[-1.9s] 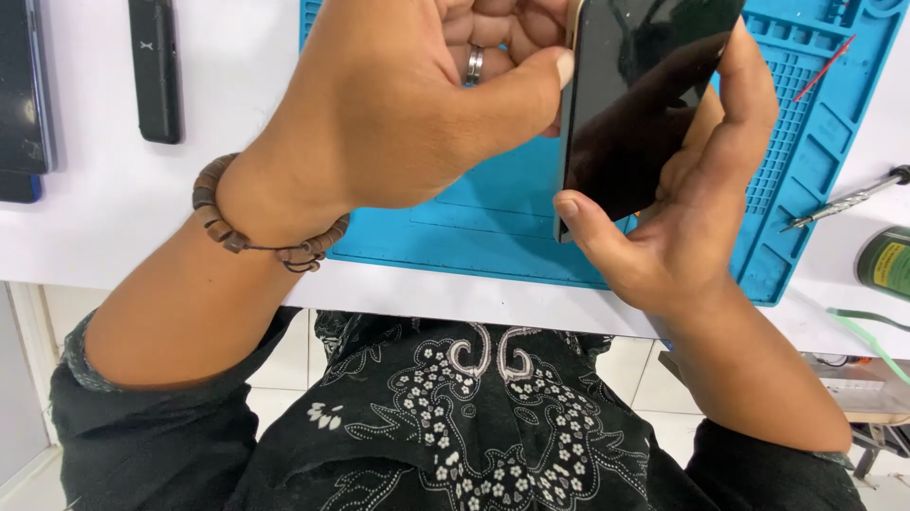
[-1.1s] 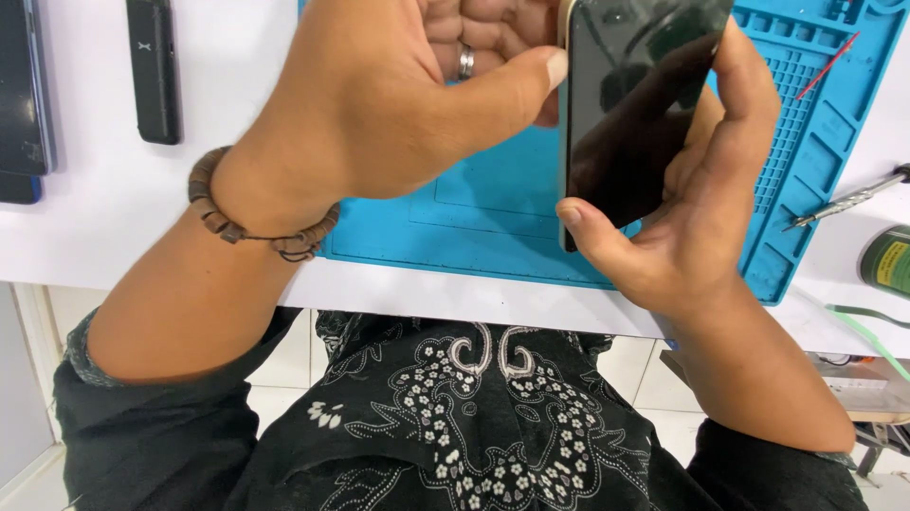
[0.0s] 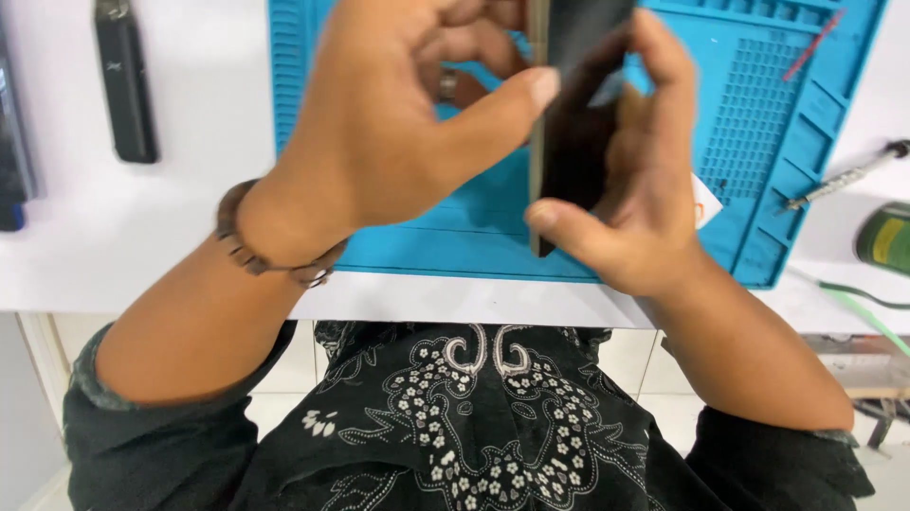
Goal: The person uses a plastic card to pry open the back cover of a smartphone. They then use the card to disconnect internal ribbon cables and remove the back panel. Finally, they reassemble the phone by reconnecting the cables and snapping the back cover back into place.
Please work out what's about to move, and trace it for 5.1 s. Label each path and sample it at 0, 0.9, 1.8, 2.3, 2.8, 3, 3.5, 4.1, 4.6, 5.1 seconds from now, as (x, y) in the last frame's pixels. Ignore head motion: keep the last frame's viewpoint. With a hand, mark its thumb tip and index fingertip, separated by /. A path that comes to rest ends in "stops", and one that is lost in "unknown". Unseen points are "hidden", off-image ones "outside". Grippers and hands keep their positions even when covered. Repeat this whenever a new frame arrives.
smartphone with gold frame: (580, 106) (550, 157) (569, 161) (569, 163) (569, 165) (570, 164) (566, 162) (557, 158) (574, 161) hidden
thin oval metal pick: hidden (605, 81) hidden hidden hidden (594, 190) (585, 197) (574, 191) (578, 198) hidden
left hand: (543, 79)/(532, 39) (455, 167)/(496, 166) (498, 152)/(492, 191) (475, 157)/(491, 199) (476, 173)/(492, 204) (479, 171)/(493, 206) (482, 173)/(490, 202) (509, 166)/(476, 206) (539, 149)/(493, 167) (549, 128)/(524, 168)
right hand: (535, 206)/(635, 24) (600, 97)/(631, 78) (633, 149)/(614, 154) (630, 158)/(623, 154) (623, 171)/(609, 166) (618, 167)/(598, 170) (590, 174)/(590, 177) (569, 163)/(574, 166) (577, 168)/(582, 168) (599, 166)/(599, 184)

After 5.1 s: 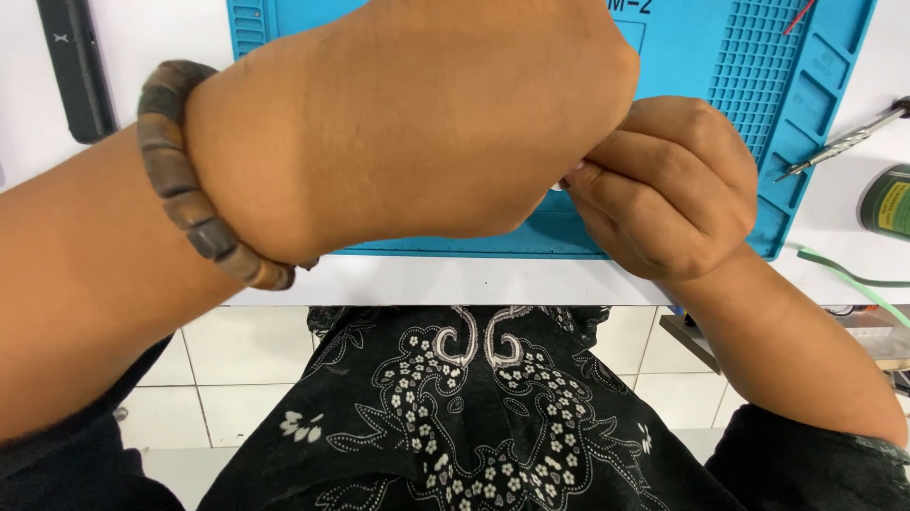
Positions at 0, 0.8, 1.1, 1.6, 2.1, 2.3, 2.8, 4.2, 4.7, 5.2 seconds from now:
smartphone with gold frame: hidden hidden hidden hidden hidden (580, 101) (584, 51) (597, 23) stops
left hand: (518, 105)/(490, 152) (554, 87)/(535, 144) (597, 19)/(588, 75) outside/(547, 27) (558, 98)/(550, 169) (518, 20)/(483, 101) unknown
right hand: (574, 146)/(576, 166) (618, 143)/(592, 175) (635, 151)/(615, 209) (631, 167)/(620, 210) (659, 186)/(638, 192) (660, 93)/(667, 52) (500, 115)/outside (567, 73)/outside (569, 71)/outside (574, 68)/outside

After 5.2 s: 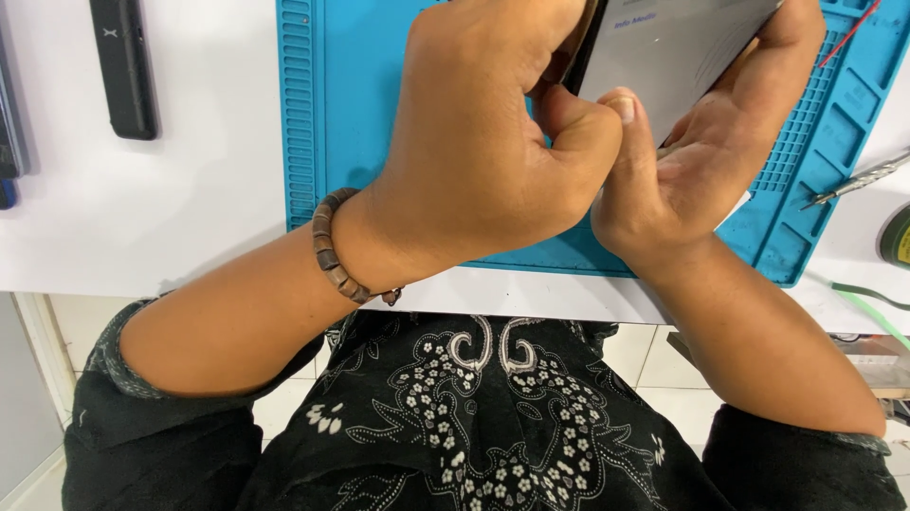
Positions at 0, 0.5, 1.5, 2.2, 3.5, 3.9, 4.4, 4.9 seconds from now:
smartphone with gold frame: (668, 51) (683, 43) (689, 49) (684, 54) (625, 105) (660, 124) (704, 148) (678, 147)
left hand: (586, 106)/(536, 96) (579, 111)/(567, 87) (561, 135)/(666, 8) (586, 142)/(679, 21) (544, 154)/(600, 30) (656, 129)/(720, 40) (639, 136)/(727, 52) (568, 143)/(576, 163)
right hand: (634, 91)/outside (647, 76)/outside (655, 87)/(726, 18) (658, 105)/(686, 26) (606, 114)/(673, 51) (650, 159)/(712, 112) (666, 156)/(716, 122) (647, 166)/(687, 141)

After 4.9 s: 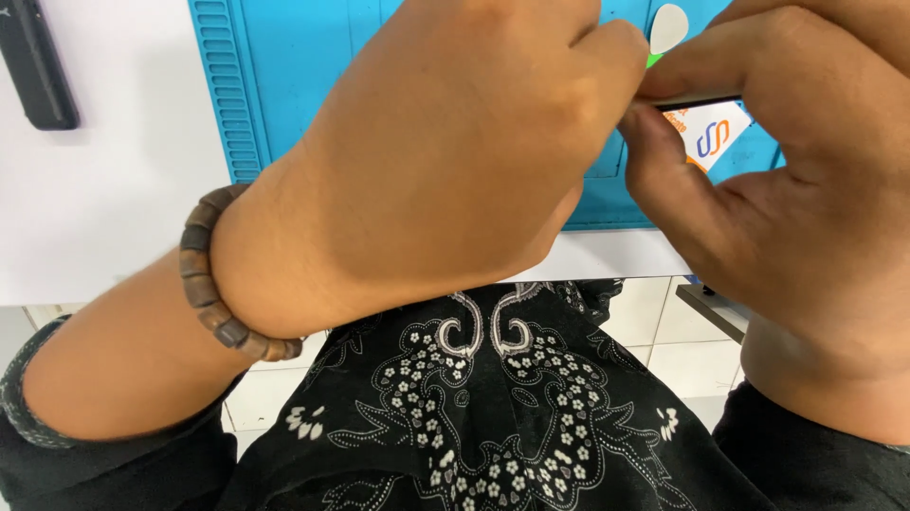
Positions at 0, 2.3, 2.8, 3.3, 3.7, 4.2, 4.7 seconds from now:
smartphone with gold frame: (675, 104) (568, 117) (536, 106) (550, 88) (552, 111) (531, 103) (533, 89)
right hand: (637, 129)/(689, 92) (584, 84)/(591, 97) (562, 65)/(570, 85) (570, 70)/(572, 88) (563, 96)/(570, 108) (681, 149)/(780, 18) unknown

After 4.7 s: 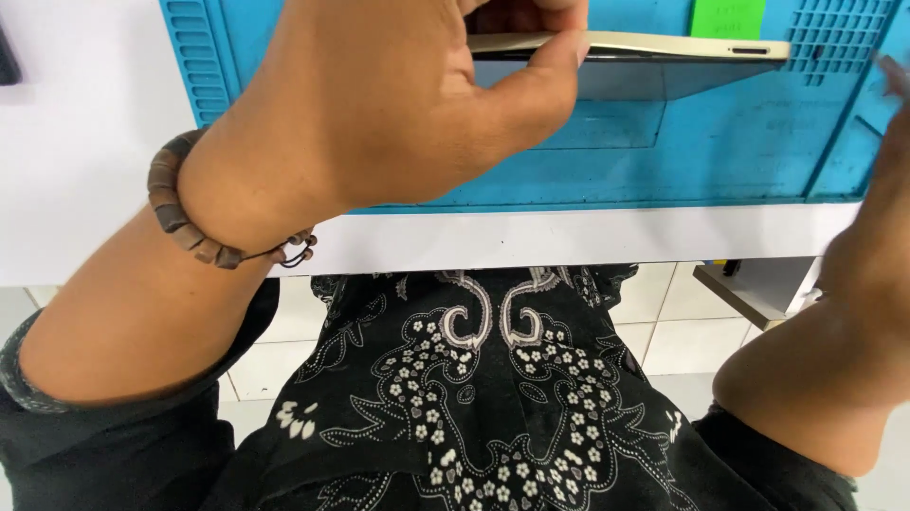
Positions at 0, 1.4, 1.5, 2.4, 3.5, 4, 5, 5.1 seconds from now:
smartphone with gold frame: (597, 64) (648, 158) (637, 174) (609, 156) (580, 169) (564, 167) (576, 180) (587, 175)
white and orange plastic card: hidden (627, 271) (620, 297) (608, 319) (591, 306) (571, 311) (529, 318) (538, 311)
left hand: (561, 36)/(515, 63) (601, 178)/(586, 179) (616, 213)/(586, 216) (587, 262)/(611, 218) (518, 262)/(543, 214) (483, 246)/(482, 216) (494, 269)/(504, 225) (500, 270)/(504, 224)

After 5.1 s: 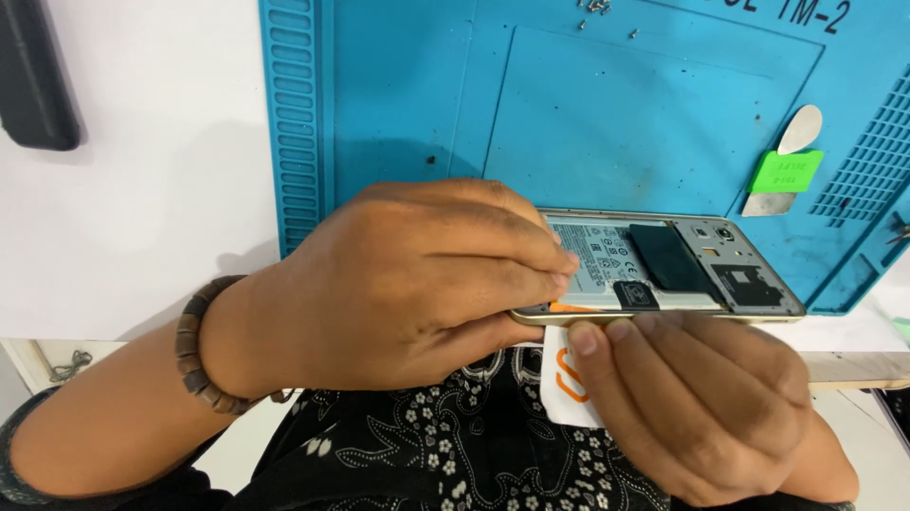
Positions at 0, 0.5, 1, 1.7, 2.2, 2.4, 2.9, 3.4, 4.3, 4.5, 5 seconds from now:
smartphone with gold frame: (640, 267) (657, 279) (771, 502) outside outside outside outside outside outside outside outside
white and orange plastic card: (574, 375) (600, 362) (734, 452) (742, 478) outside (737, 483) (769, 484) (735, 506) outside outside outside
left hand: (551, 342)/(556, 299) (570, 335)/(590, 303) outside/(749, 443) outside outside outside outside/(813, 499) outside outside outside/(904, 504) outside
right hand: (589, 344)/(584, 343) (624, 327)/(612, 321) (705, 396)/(744, 393) (687, 386)/(774, 431) (790, 448)/(801, 474) (730, 412)/(787, 453) (719, 413)/(781, 450) (717, 415)/(779, 471) (779, 492)/(793, 495) (805, 437)/(829, 471) (836, 495)/(876, 501)

